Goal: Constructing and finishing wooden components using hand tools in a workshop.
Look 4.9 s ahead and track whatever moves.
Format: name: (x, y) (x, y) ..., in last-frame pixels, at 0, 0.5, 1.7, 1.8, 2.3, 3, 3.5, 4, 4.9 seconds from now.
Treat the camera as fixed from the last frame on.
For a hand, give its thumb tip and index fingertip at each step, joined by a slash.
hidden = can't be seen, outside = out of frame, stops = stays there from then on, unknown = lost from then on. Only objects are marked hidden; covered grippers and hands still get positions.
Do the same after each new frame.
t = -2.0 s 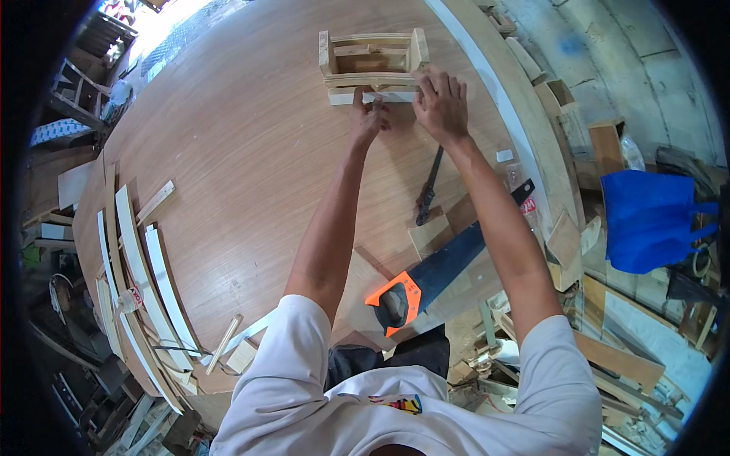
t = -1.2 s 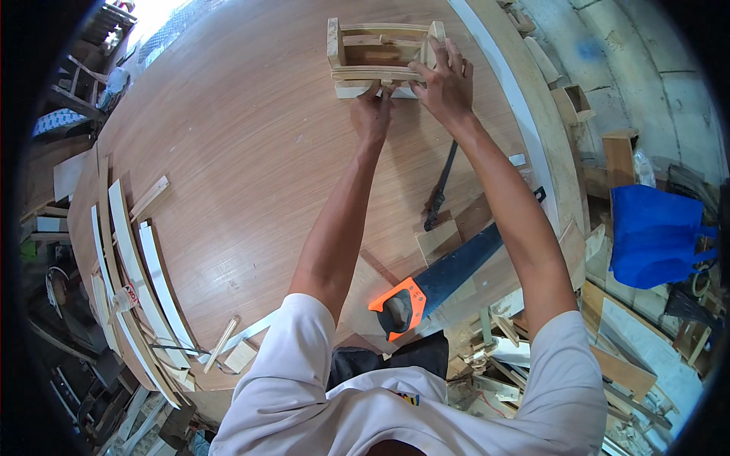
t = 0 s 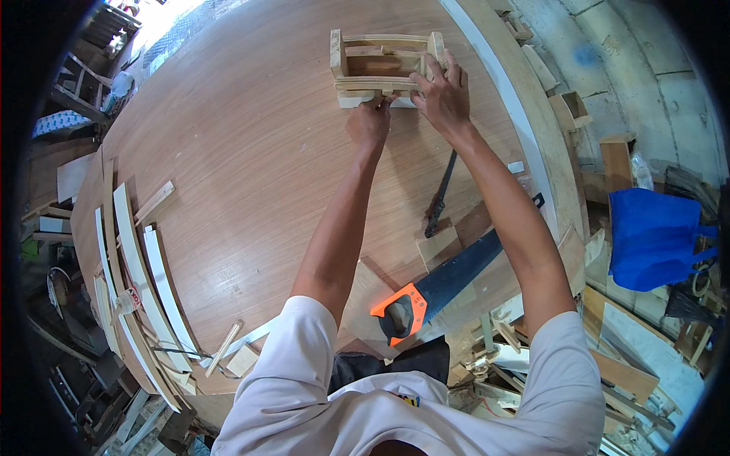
left hand: (392, 97)/(384, 99) (393, 97)/(386, 99) (397, 100)/(383, 96) (395, 99)/(380, 94) (390, 102)/(379, 93) (391, 100)/(377, 93) (393, 102)/(380, 91) (389, 112)/(367, 91) (397, 96)/(399, 99)
right hand: (417, 93)/(416, 77) (419, 91)/(418, 75) (433, 109)/(441, 99) (415, 112)/(412, 106) (410, 91)/(406, 92) (407, 102)/(405, 94) (412, 109)/(409, 101) (409, 107)/(410, 93) (411, 106)/(411, 93)

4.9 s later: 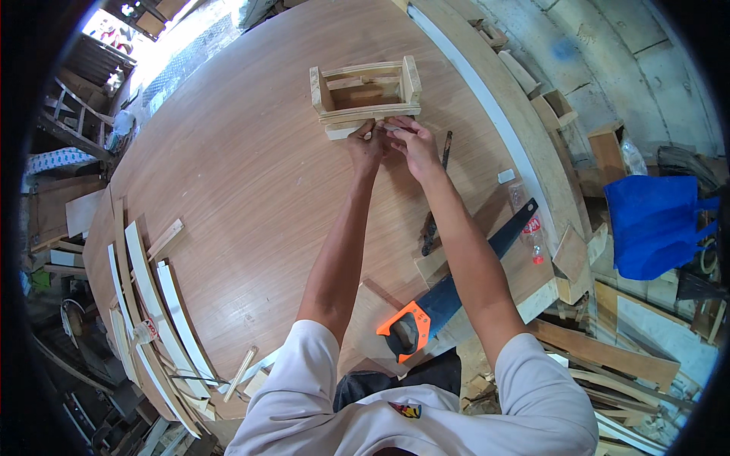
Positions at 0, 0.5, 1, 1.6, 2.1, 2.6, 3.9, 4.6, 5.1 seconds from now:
small wooden spacer block: (370, 133) (373, 133) (374, 130) (378, 125) (378, 124) (377, 123) (377, 123) (379, 122) hidden
left hand: (383, 123)/(385, 125) (384, 122)/(389, 128) (384, 125)/(387, 127) (385, 121)/(389, 125) (387, 123)/(392, 125) (384, 120)/(390, 127) (385, 121)/(389, 124) (355, 157)/(344, 141) (292, 268)/(286, 256)
right hand: (396, 131)/(396, 117) (396, 131)/(396, 117) (410, 133)/(421, 114) (410, 117)/(407, 92) (410, 116)/(408, 97) (410, 117)/(407, 96) (409, 112)/(409, 78) (419, 124)/(423, 79) (488, 285)/(500, 273)

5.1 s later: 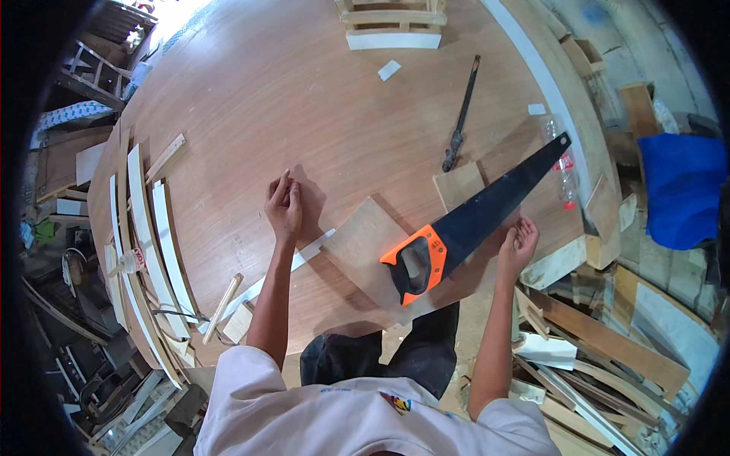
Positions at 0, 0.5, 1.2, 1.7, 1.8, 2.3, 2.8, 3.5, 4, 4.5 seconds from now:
left hand: (293, 184)/(289, 171) (313, 204)/(306, 184) (311, 330)/(313, 325) (329, 249)/(338, 239) (326, 213)/(331, 202) (340, 51)/(330, 16) (360, 31)/outside (357, 25)/outside stops
right hand: (513, 230)/(526, 218) (484, 326)/(490, 320) (410, 399)/(406, 396) (501, 329)/(499, 323) (517, 309)/(518, 300) (500, 128)/(503, 108) (439, 40)/(434, 3) (429, 36)/(432, 9) stops

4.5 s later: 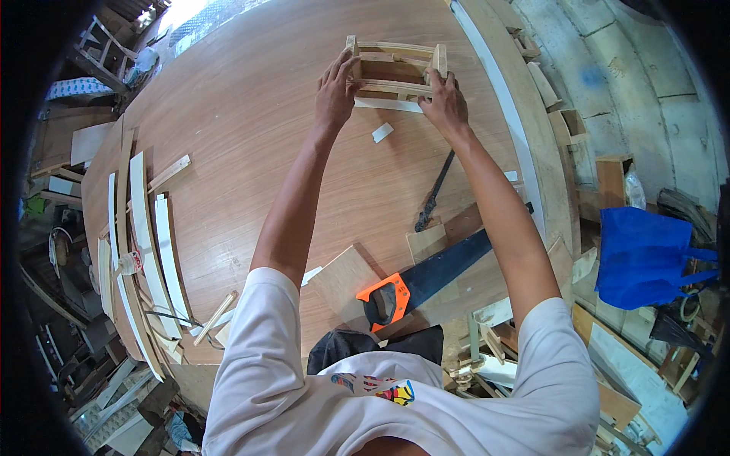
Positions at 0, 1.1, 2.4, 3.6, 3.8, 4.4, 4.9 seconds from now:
right hand: (423, 97)/(431, 71) (424, 97)/(432, 71) (427, 97)/(432, 84) (419, 94)/(419, 68) (408, 93)/(402, 76) (413, 88)/(400, 85) (417, 87)/(403, 79)

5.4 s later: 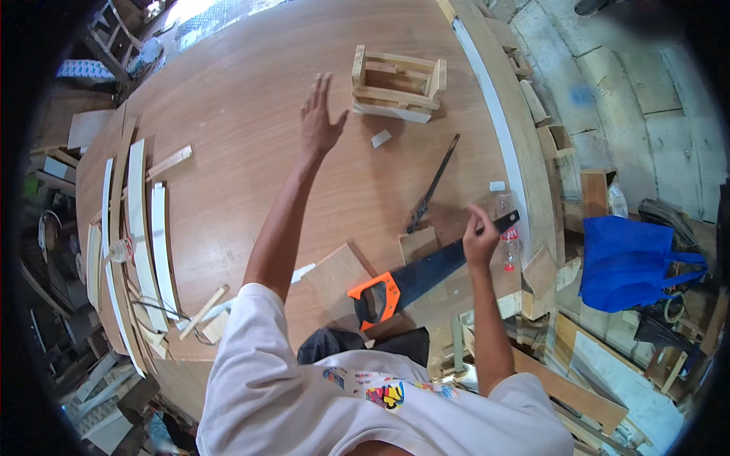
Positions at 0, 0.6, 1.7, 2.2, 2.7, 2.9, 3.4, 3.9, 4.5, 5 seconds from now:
left hand: (345, 114)/(328, 78) (302, 308)/(296, 294) (274, 363)/(269, 359) (263, 337)/(265, 331) (239, 325)/(226, 308) (237, 318)/(226, 301) (237, 321)/(225, 299) (237, 323)/(225, 301) (231, 323)/(223, 301) (230, 324)/(222, 302)
right hand: (475, 215)/(472, 206) (438, 303)/(448, 290) (373, 395)/(377, 392) (391, 372)/(391, 371) (368, 330)/(362, 334) (366, 312)/(362, 314) (375, 282)/(375, 283) (388, 282)/(384, 285) (387, 282)/(388, 280) (377, 294)/(374, 290)

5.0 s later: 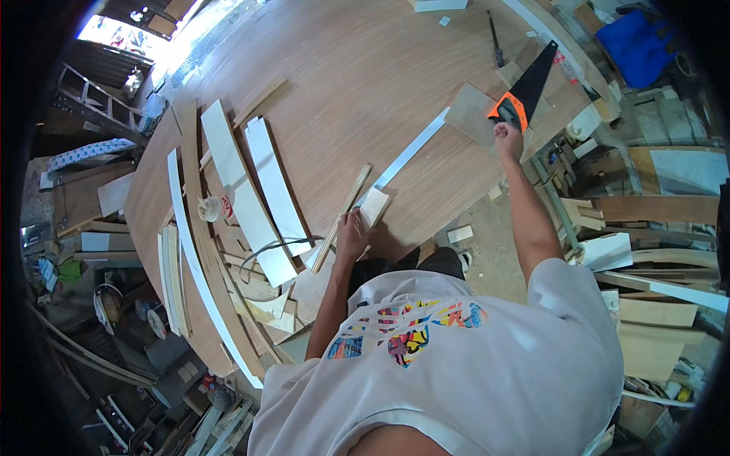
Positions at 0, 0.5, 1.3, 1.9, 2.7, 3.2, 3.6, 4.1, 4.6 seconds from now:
rectangular plywood board: (481, 119) (481, 119) (481, 119) (481, 119) (481, 119) (490, 137) (488, 136) (477, 151) (473, 163)
left hand: (373, 231)/(357, 210) (372, 229)/(356, 207) (467, 146)/(461, 131) (486, 122)/(476, 132) (462, 131)/(435, 118) (478, 142)/(448, 134) (470, 131)/(444, 136) (443, 143)/(433, 145) (436, 150)/(426, 161)
right hand: (501, 133)/(497, 130) (498, 256)/(496, 255) (520, 276)/(523, 274) (517, 292)/(514, 291) (529, 249)/(529, 254) (510, 172)/(523, 149) (511, 167)/(522, 149) (516, 164)/(521, 155) (509, 180)/(508, 181)

